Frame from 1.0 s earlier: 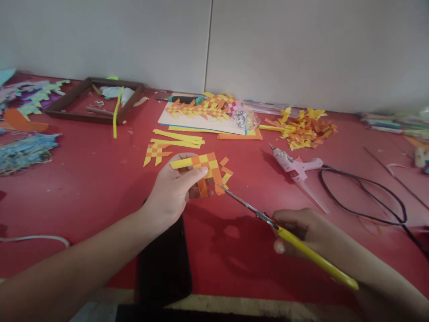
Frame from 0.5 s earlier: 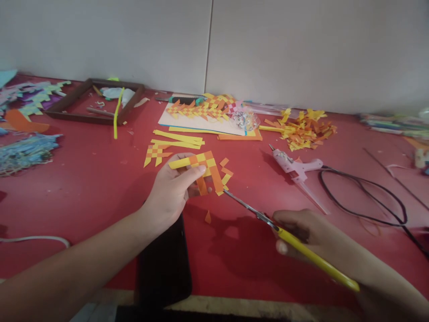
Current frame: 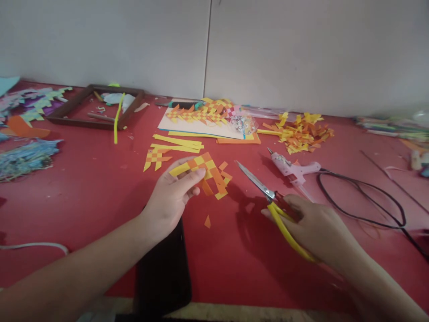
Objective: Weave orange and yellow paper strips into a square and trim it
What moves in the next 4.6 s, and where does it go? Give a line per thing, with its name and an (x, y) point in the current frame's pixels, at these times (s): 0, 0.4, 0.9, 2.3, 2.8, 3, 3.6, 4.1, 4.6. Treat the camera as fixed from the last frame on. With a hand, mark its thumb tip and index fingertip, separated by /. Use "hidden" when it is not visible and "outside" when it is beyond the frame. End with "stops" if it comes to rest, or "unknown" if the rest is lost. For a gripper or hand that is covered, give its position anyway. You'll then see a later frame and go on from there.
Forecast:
orange and yellow woven paper square: (204, 170) (212, 186) (234, 225) (200, 177) (186, 170) (187, 171) (195, 176) stops
yellow-handled scissors: (275, 210) (274, 195) (274, 191) (279, 203) (289, 224) (294, 221) (282, 238) (279, 238) (279, 237)
left hand: (206, 169)/(194, 166) (219, 188)/(209, 175) (247, 227)/(237, 223) (215, 180)/(208, 178) (204, 171)/(196, 166) (206, 172)/(196, 169) (212, 177)/(201, 168) (215, 179)/(204, 169) (215, 177)/(206, 168)

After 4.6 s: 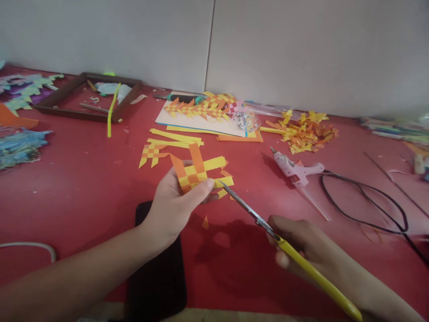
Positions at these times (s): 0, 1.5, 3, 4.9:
orange and yellow woven paper square: (195, 177) (205, 170) stops
left hand: (215, 177)/(205, 167) (204, 165)/(202, 180) (212, 177)/(207, 170) (217, 180)/(206, 176)

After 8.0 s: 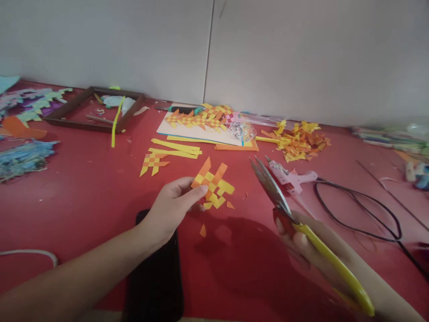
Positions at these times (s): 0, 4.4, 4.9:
left hand: (210, 185)/(206, 192) (211, 192)/(200, 175) (210, 185)/(196, 177)

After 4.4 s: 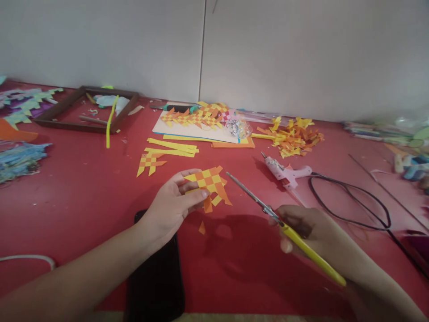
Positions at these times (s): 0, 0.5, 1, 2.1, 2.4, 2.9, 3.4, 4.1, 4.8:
orange and yellow woven paper square: (207, 182) (200, 179) (201, 179) (207, 181) (206, 180) (206, 180) (206, 181) (200, 173) (196, 181)
yellow-handled scissors: (284, 227) (280, 232) (282, 240) (279, 245) (279, 245) (279, 244) (280, 245) (284, 242) (292, 224)
left hand: (209, 190)/(197, 174) (207, 183)/(193, 175) (207, 185)/(195, 176) (211, 186)/(197, 186) (210, 186)/(198, 185) (210, 185)/(196, 187) (210, 185)/(197, 185) (203, 178)/(190, 180) (207, 183)/(196, 171)
right hand: (270, 240)/(277, 235) (273, 254)/(279, 248) (279, 263)/(279, 253) (271, 264)/(279, 259) (273, 268)/(279, 260) (273, 268)/(280, 259) (267, 264)/(286, 260) (270, 257)/(291, 252) (286, 235)/(283, 237)

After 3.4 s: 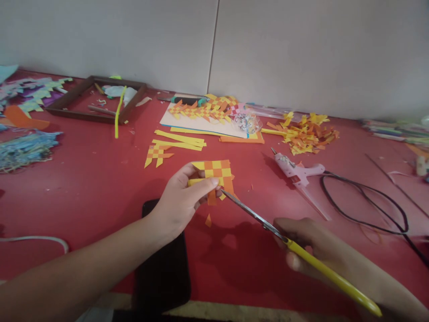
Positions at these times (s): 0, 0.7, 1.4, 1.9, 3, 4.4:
orange and yellow woven paper square: (215, 174) (209, 166) (204, 173) (209, 172) (222, 170) (225, 173)
yellow-handled scissors: (288, 242) (293, 240) (303, 222) hidden (288, 242) (287, 243)
left hand: (219, 178)/(206, 177) (212, 171)/(198, 173) (216, 175)/(205, 164) (218, 175)/(204, 160) (222, 178)/(216, 180) (223, 180)/(217, 177)
right hand: (275, 259)/(293, 257) (278, 253)/(299, 250) (297, 233)/(292, 234) unknown

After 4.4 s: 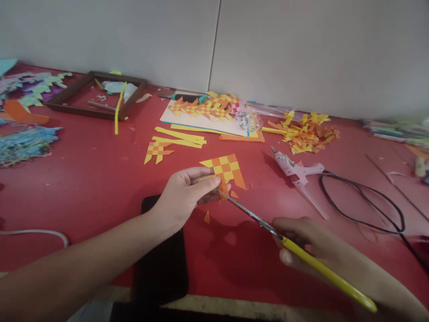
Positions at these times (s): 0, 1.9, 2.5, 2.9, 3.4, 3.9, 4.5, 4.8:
orange and yellow woven paper square: (225, 170) (205, 177) (211, 184) stops
yellow-handled scissors: (284, 241) (297, 229) (289, 233) (287, 234) (283, 232) stops
left hand: (222, 177)/(216, 174) (219, 173)/(205, 167) (225, 180)/(219, 186) (225, 179)/(220, 184) (224, 179)/(225, 185) stops
right hand: (270, 255)/(288, 255) (284, 244)/(281, 241) (283, 251)/(282, 245) (281, 255)/(277, 245) (277, 252)/(275, 242) (271, 247)/(279, 245) (268, 240)/(281, 246) (270, 242)/(285, 246)

